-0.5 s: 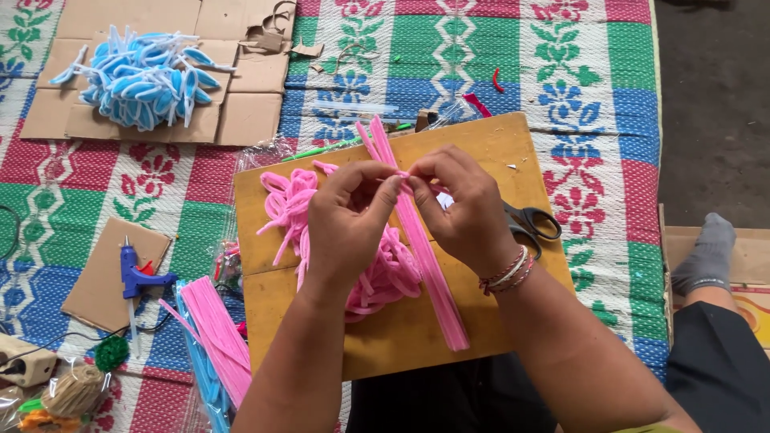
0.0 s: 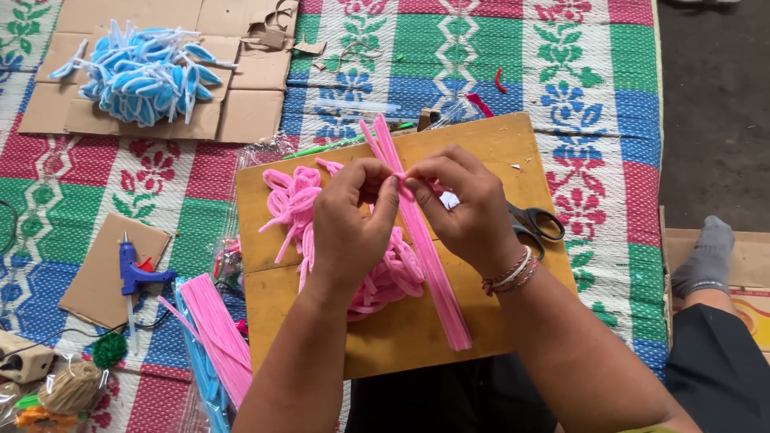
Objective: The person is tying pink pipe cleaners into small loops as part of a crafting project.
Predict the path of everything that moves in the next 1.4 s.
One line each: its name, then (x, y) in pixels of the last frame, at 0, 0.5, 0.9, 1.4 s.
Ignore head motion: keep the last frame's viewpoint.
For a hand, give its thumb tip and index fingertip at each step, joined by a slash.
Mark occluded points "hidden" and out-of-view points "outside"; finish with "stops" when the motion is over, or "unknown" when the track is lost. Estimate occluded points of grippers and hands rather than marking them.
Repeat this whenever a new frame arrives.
left hand: (396, 180)/(398, 180) (383, 172)/(386, 173) (380, 169)/(378, 170) (382, 178)/(380, 177)
right hand: (410, 176)/(408, 180) (402, 182)/(396, 175) (401, 189)/(399, 169) (412, 181)/(400, 177)

